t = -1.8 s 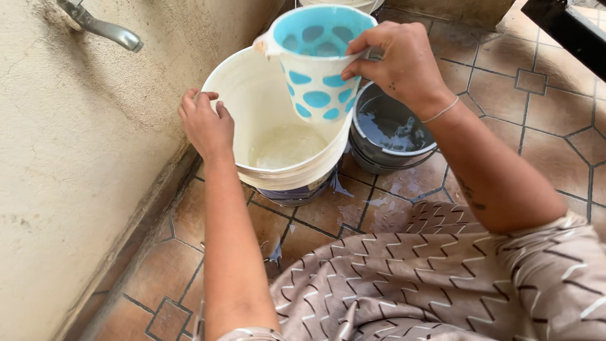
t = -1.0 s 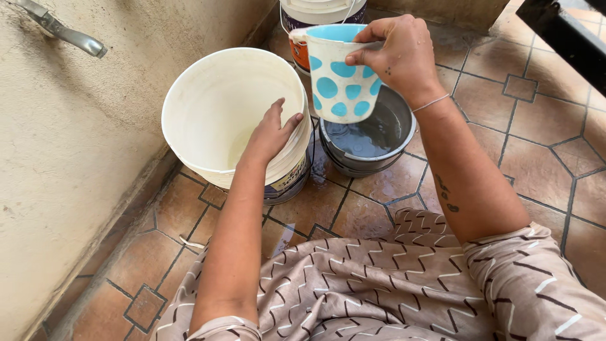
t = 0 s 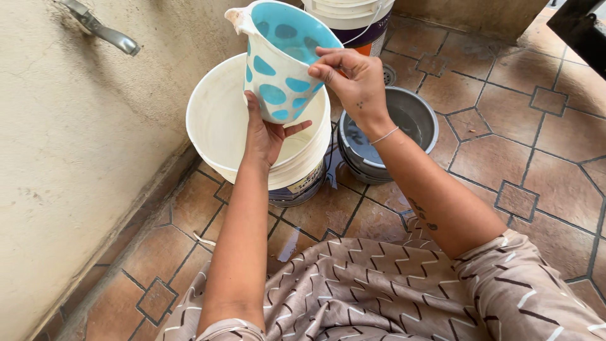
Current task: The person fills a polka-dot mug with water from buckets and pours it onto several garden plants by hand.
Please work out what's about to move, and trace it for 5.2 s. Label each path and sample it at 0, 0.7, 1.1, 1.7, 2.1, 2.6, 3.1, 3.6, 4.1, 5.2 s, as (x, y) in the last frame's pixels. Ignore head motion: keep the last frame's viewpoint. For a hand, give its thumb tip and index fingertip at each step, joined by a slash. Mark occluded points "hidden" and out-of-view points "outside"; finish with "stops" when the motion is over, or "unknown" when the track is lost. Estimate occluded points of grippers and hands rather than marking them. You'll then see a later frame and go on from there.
white mug with blue polka dots: (284, 64) (307, 79) (318, 69) (332, 65) (328, 66) (322, 62) (314, 65) (314, 66) (318, 63) (358, 65)
left hand: (246, 95)/(279, 83) (276, 95)/(271, 84) (283, 87)/(291, 79) (303, 78)/(301, 72) (297, 77)/(303, 78) (287, 76)/(302, 79) (284, 78)/(291, 76) (261, 85)/(285, 85) (265, 84)/(283, 87) (302, 83)/(302, 80)
right hand: (313, 69)/(315, 65) (367, 60)/(356, 77) (384, 47)/(385, 71) (393, 40)/(380, 72) (391, 40)/(388, 70) (385, 37)/(378, 26) (329, 80)/(324, 67) (338, 66)/(333, 56) (345, 58)/(339, 50) (402, 47)/(393, 46)

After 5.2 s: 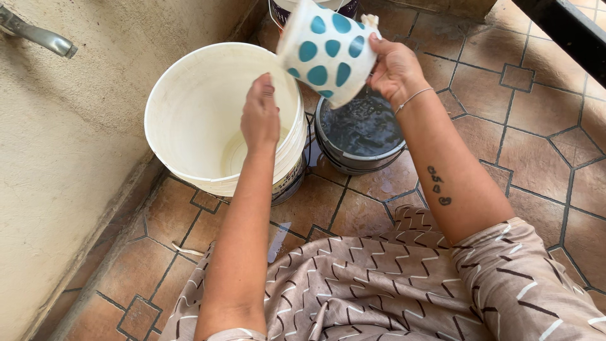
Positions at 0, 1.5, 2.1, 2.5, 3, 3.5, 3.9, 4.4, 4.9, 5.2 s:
white mug with blue polka dots: (328, 53) (361, 105) (361, 105) (361, 105) (361, 105) (361, 105) (361, 105) (359, 107) (360, 109) (356, 113)
large white bucket with blue label: (227, 121) (221, 113) (188, 106) stops
left hand: (267, 78)/(269, 74) (287, 115)/(277, 127) (230, 122)/(213, 138) (230, 121)/(216, 135) (230, 126)/(217, 137) (238, 127)/(218, 118) (263, 125)/(246, 112) (317, 140)/(307, 130) (333, 150)/(331, 148) (323, 139)/(320, 139)
right hand: (372, 32)/(363, 31) (399, 102)/(407, 95) (411, 66)/(410, 57) (307, 171)/(314, 164) (328, 172)/(326, 160) (313, 171)/(317, 151) (311, 161)/(312, 139) (364, 121)/(381, 83) (377, 130)/(385, 95) (369, 127)/(376, 96)

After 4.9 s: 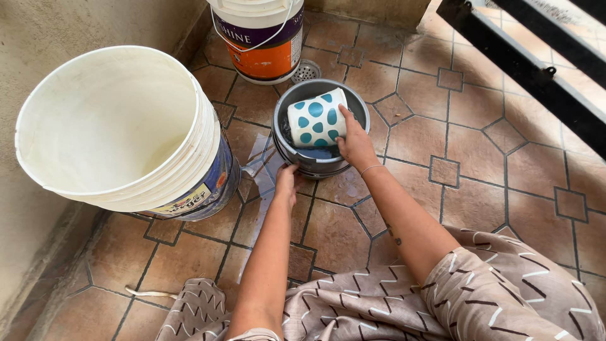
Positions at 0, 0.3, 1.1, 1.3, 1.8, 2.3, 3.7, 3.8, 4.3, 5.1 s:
white mug with blue polka dots: (318, 119) (316, 124) (319, 130) (319, 130) (324, 124) (314, 122) (316, 114) (318, 114) (320, 116) (303, 115)
small grey bucket with handle: (320, 128) (317, 128) (322, 129) (318, 128) (325, 125) (325, 124) (320, 127) (321, 126) (326, 125) (319, 94)
left hand: (296, 163)/(294, 161) (285, 153)/(282, 153) (292, 130)/(286, 120) (293, 133)/(289, 126) (314, 121)/(301, 111) (307, 112)/(291, 112) (301, 144)/(280, 159) (290, 141)/(282, 148) (292, 121)/(292, 126) (322, 99)/(324, 83)
right hand: (338, 139)/(342, 104) (330, 136)/(333, 106) (304, 132)/(305, 128) (312, 102)/(326, 98) (330, 72)/(333, 82) (321, 127)/(319, 103) (314, 133)/(315, 122) (308, 135)/(312, 129) (309, 153)/(315, 154) (315, 94)/(316, 91)

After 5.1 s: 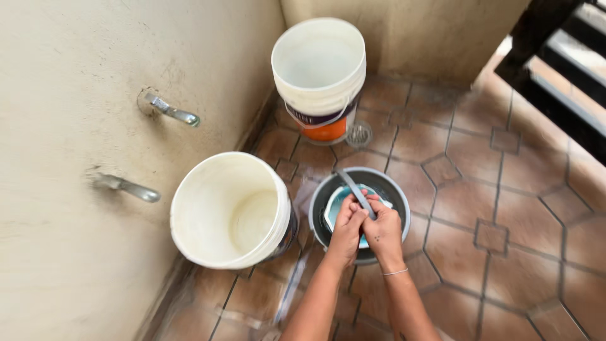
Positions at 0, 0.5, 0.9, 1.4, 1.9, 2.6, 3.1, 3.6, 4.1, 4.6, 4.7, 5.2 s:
white mug with blue polka dots: (348, 210) (408, 263) hidden hidden hidden hidden hidden hidden hidden hidden hidden hidden
small grey bucket with handle: (360, 216) (437, 259) hidden hidden hidden hidden hidden hidden hidden hidden hidden hidden
left hand: (363, 211)/(365, 194) (446, 204)/(462, 179) unknown
right hand: (358, 205)/(359, 198) (450, 214)/(432, 209) unknown

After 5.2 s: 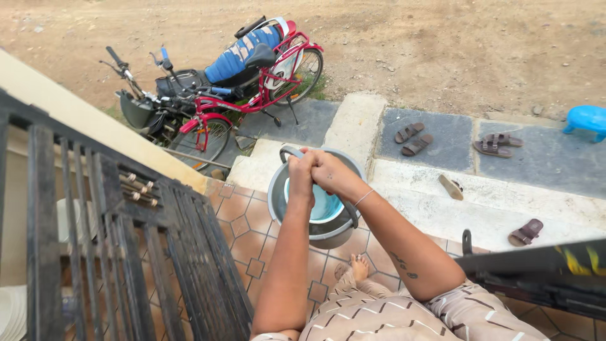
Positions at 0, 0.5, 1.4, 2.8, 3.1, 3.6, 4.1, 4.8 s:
white mug with blue polka dots: (315, 199) (317, 121) (309, 89) (453, 124) (505, 154) (525, 204) (560, 245) (516, 255)
small grey bucket with handle: (316, 197) (325, 132) (323, 100) (455, 137) (505, 164) (516, 220) (538, 251) (490, 262)
black metal gate leaf: (540, 277) (540, 277) (540, 277) (540, 277) (540, 277) (540, 277) (540, 277) outside
left hand: (312, 154)/(311, 152) (321, 94)/(316, 93) (329, 58)/(330, 59) (487, 110)/(488, 113) (545, 144)/(550, 150) (559, 215)/(556, 217) outside outside
right hand: (309, 169)/(298, 153) (315, 103)/(308, 94) (321, 65)/(320, 63) (476, 109)/(478, 103) (531, 139)/(541, 136) (548, 210)/(552, 212) (566, 241)/(557, 242) (511, 256)/(506, 252)

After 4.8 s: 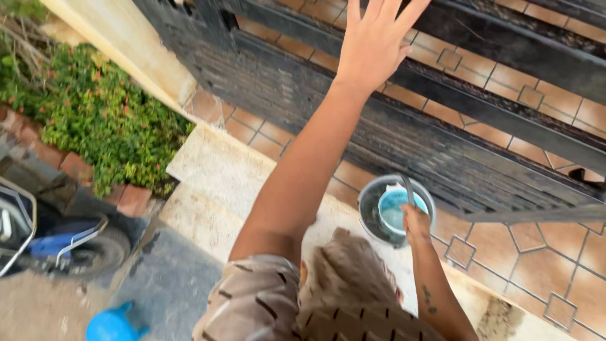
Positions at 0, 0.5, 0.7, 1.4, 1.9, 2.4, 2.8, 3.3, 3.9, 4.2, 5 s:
white mug with blue polka dots: (401, 210) (377, 232) (365, 217) (366, 183) (368, 179) (372, 179) (372, 186) (384, 175) (269, 133) (111, 146) outside
small grey bucket with handle: (396, 210) (376, 228) (368, 216) (373, 183) (372, 182) (371, 181) (371, 181) (371, 181) (371, 181) (371, 181) hidden
black metal gate leaf: (398, 99) (349, 76) (345, 59) (353, 44) (348, 54) (328, 74) stops
left hand: (405, 47)/outside (397, 21)/outside (391, 5)/outside outside outside (309, 154)/(307, 129) (316, 174)/(319, 155) (273, 168)/(271, 151) (142, 196)/(139, 186) (72, 203)/(73, 195) outside
right hand: (402, 211)/(405, 217) (392, 212)/(393, 218) (383, 204)/(386, 210) (369, 178)/(377, 174) (340, 208)/(347, 187) (362, 187)/(368, 175) (344, 191)/(362, 184) (366, 187)/(374, 176) (276, 155)/(279, 139) (140, 164)/(139, 151) outside

